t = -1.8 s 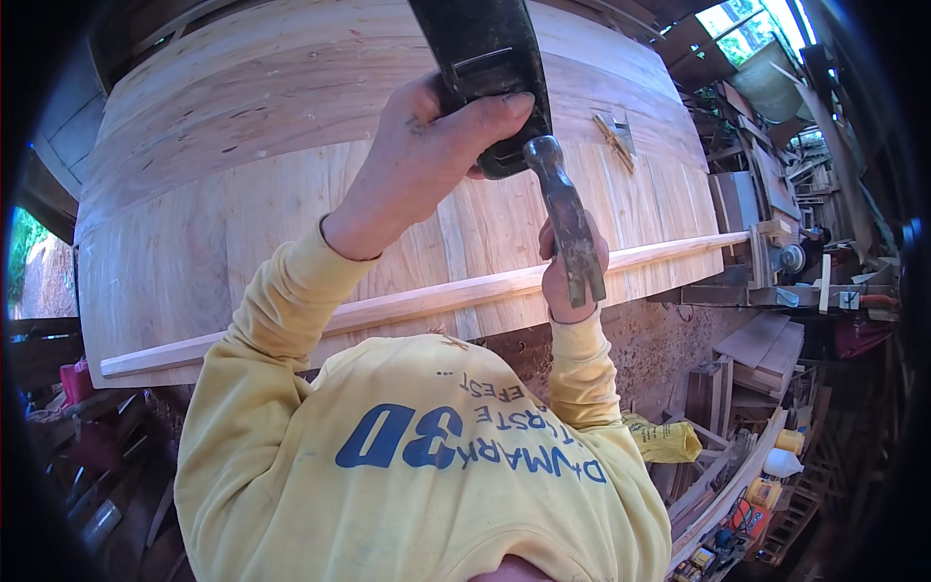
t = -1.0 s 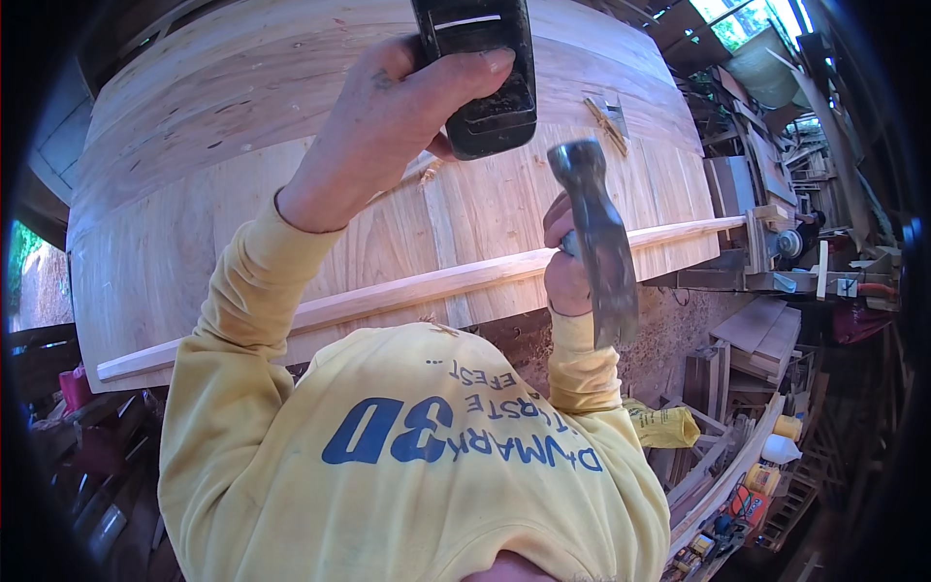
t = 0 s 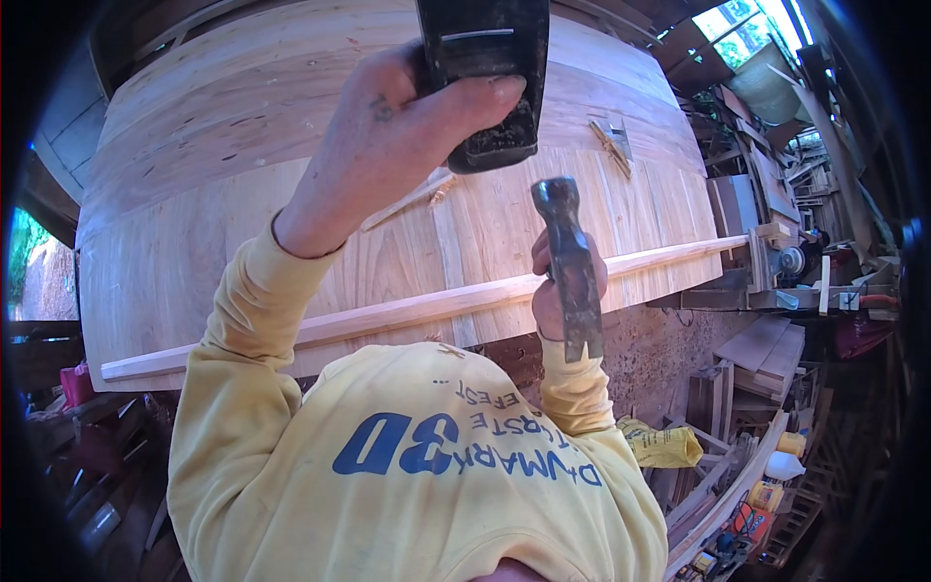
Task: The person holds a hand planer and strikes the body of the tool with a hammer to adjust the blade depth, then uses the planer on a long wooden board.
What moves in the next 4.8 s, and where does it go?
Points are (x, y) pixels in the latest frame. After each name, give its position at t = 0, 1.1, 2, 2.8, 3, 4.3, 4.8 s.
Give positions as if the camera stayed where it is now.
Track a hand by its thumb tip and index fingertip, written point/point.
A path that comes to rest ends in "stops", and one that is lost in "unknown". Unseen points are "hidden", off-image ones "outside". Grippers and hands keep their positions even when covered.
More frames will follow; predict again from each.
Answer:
black wooden hand plane: (487, 55) (486, 70) (496, 67) (489, 67) (492, 73) (495, 207) (504, 209)
claw hammer with blue handle: (570, 265) (578, 231) (553, 258) (537, 234) (567, 272) (601, 264) (593, 285)
left hand: (506, 88)/(511, 85) (519, 93)/(522, 101) (516, 98)/(515, 101) (514, 84)/(532, 89) (514, 106)/(514, 109) (487, 198)/(437, 61) (457, 165)/(411, 77)
right hand: (569, 273)/(541, 252) (579, 251)/(550, 239) (555, 267)/(534, 251) (549, 248)/(534, 243) (560, 286)/(539, 258) (573, 284)/(544, 283) (553, 276)/(531, 290)

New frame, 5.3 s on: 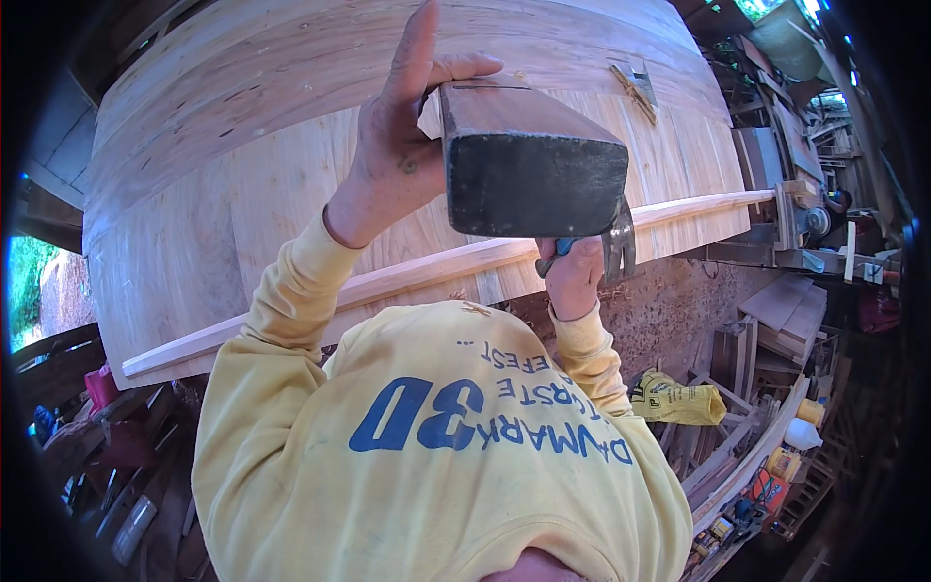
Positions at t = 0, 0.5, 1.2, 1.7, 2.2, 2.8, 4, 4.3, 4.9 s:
black wooden hand plane: (527, 145) (440, 73) (456, 72) (459, 75) (455, 69) (516, 211) (529, 185) (454, 102) (486, 102)
claw hammer with blue handle: (614, 244) (507, 227) (538, 201) (506, 244) (538, 186) (607, 186) (586, 154) (584, 206) (581, 147)
left hand: (474, 109)/(411, 13) (465, 65)/(500, 70) (489, 72)/(518, 84) (498, 71)/(525, 83) (497, 76)/(512, 80) (513, 187)/(465, 62) (507, 165)/(468, 66) (477, 105)/(495, 94) (475, 125)/(524, 99)
right hand: (572, 220)/(550, 242) (507, 248)/(535, 233) (530, 229)/(561, 219) (519, 242)/(552, 231) (544, 217)/(565, 223) (602, 217)/(569, 225) (576, 218)/(556, 230) (571, 224)/(558, 227) (570, 164)/(532, 149)

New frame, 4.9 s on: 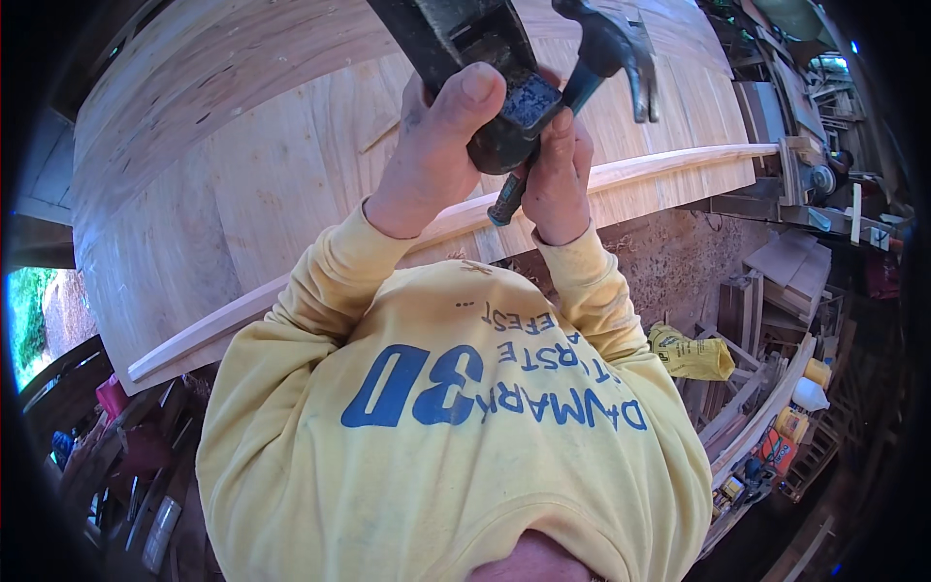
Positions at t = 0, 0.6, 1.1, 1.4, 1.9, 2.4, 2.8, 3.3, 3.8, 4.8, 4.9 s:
black wooden hand plane: (468, 44) (444, 48) (439, 48) (444, 51) (450, 57) (489, 149) (501, 132) (499, 24) (469, 7) (465, 20) (473, 23)
claw hammer with blue handle: (579, 87) (548, 140) (565, 128) (563, 141) (526, 116) (578, 134) (584, 114) (656, 158) (555, 140) (618, 179) (584, 136)
left hand: (455, 63)/(511, 38) (424, 2)/(442, 11) outside (424, 5)/(418, 6) (433, 20)/(426, 16) (488, 227)/(520, 182) (494, 185)/(524, 158) (517, 63)/(521, 54) (443, 1)/(478, 16) outside/(483, 7) outside/(485, 7)
right hand: (568, 106)/(525, 93) (536, 176)/(533, 174) (546, 164)/(536, 170) (535, 178)/(530, 175) (535, 158)/(526, 164) (617, 142)/(532, 105) (552, 101)/(529, 98) (651, 189)/(592, 163) (577, 172)/(558, 173) (615, 197)/(563, 185) (594, 171)/(560, 167)

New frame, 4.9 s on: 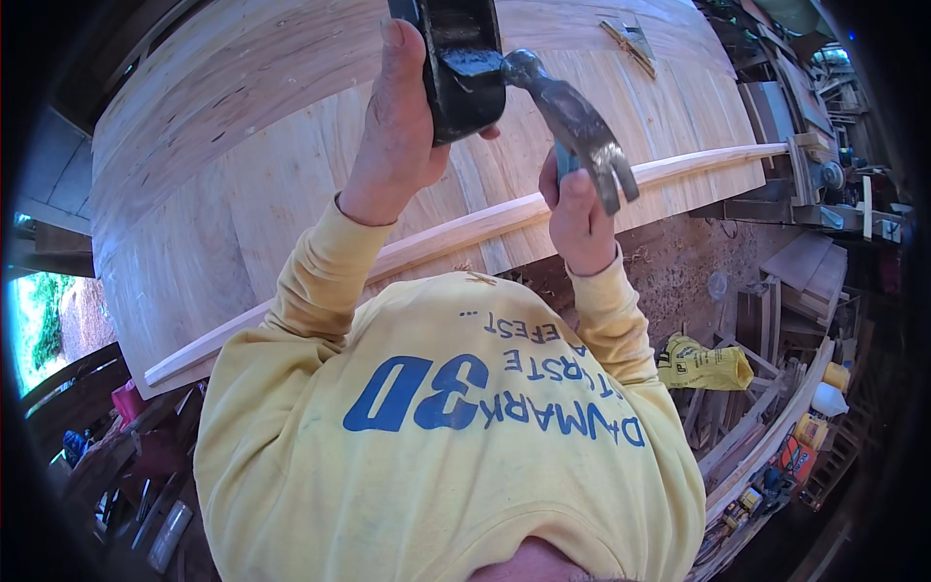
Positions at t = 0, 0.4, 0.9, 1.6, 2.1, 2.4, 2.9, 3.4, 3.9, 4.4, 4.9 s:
black wooden hand plane: (455, 41) (428, 53) (509, 168) (524, 211) (495, 168) (494, 162) (493, 155) (443, 74) (430, 56) (435, 58) (438, 62)
claw hammer with blue handle: (575, 143) (614, 154) (627, 152) (599, 158) (592, 153) (591, 149) (598, 150) (570, 170) (514, 197) (528, 165) (570, 170)
left hand: (363, 24)/(468, 24) (434, 70)/(494, 43) (497, 153)/(524, 96) (495, 190)/(522, 123) (386, 52)/outside (388, 55)/outside (455, 86)/outside (454, 97)/(484, 79) (431, 54)/(458, 64) (437, 57)/(450, 66) (375, 52)/(458, 53)
right hand: (585, 176)/(555, 175) (619, 180)/(576, 182) (613, 191)/(571, 193) (596, 197)/(554, 204) (583, 193)/(545, 205) (583, 189)/(544, 202) (578, 195)/(544, 204) (570, 202)/(547, 200) (528, 208)/(527, 210) (535, 191)/(533, 204) (565, 199)/(540, 196)

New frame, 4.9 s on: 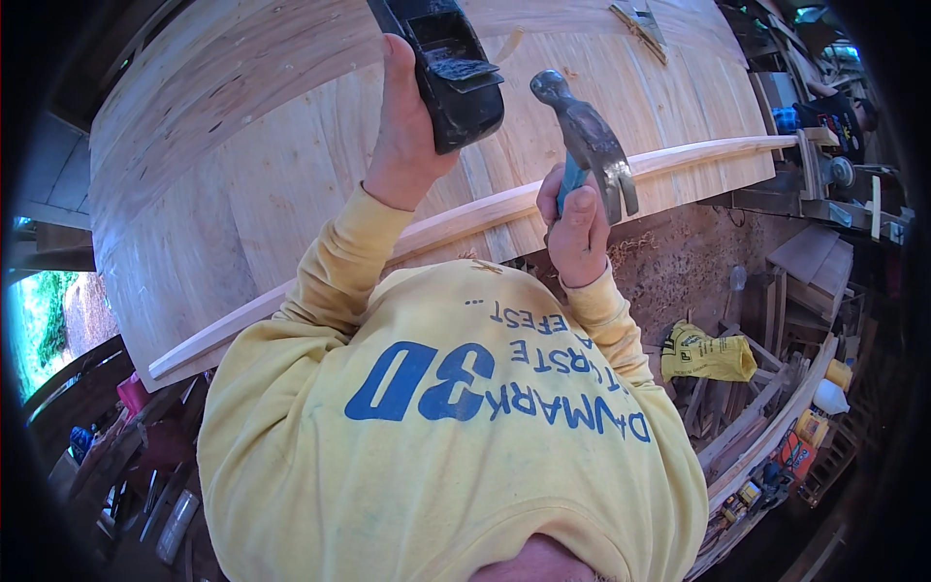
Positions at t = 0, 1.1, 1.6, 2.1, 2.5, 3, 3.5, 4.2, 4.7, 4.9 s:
black wooden hand plane: (441, 47) outside outside outside outside outside outside (514, 154) (547, 147) (546, 142)
claw hammer with blue handle: (579, 160) (599, 206) (608, 222) (661, 232) (674, 171) (652, 167) (607, 103) (639, 141) (632, 126) (628, 122)
left hand: (373, 37)/(462, 36) (279, 47)/outside (196, 51)/outside outside outside (224, 60)/outside (373, 70)/outside (493, 79)/(505, 28) (501, 84)/(493, 22) (494, 71)/(478, 16)
right hand: (574, 191)/(548, 186) (595, 217)/(569, 178) (605, 233)/(581, 173) (635, 253)/(590, 186) (634, 198)/(608, 154) (654, 206)/(591, 164) (506, 145)/(522, 89) (586, 160)/(576, 149) (577, 163)/(557, 158) (579, 160)/(557, 157)

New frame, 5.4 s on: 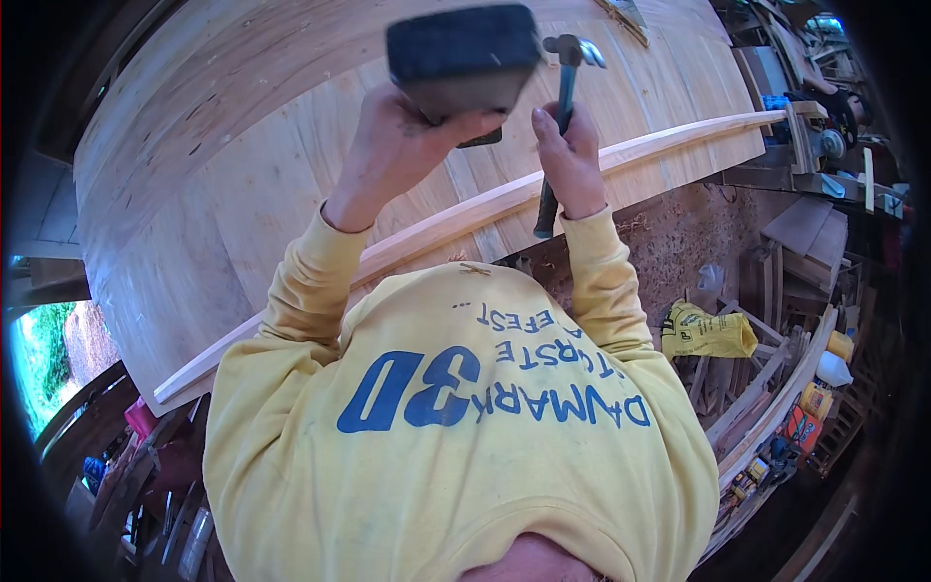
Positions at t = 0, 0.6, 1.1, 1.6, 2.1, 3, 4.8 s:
black wooden hand plane: (463, 70) (442, 57) (443, 49) (445, 51) (431, 54) (549, 128) (525, 196)
claw hammer with blue handle: (561, 116) (543, 99) (540, 134) (514, 125) (524, 114) (516, 72) (516, 72)
left hand: (489, 120)/(483, 81) (433, 68)/(469, 52) (433, 41)/(411, 14) (436, 42)/(394, 21) (429, 47)/(402, 27) (523, 125)/(536, 139) (561, 171)/(567, 165)
right hand: (540, 105)/(541, 114) (493, 119)/(505, 115) (529, 165)/(532, 161) (517, 168)/(525, 168) (522, 138)/(521, 153) (513, 164)/(562, 132) (489, 209)/(541, 203)

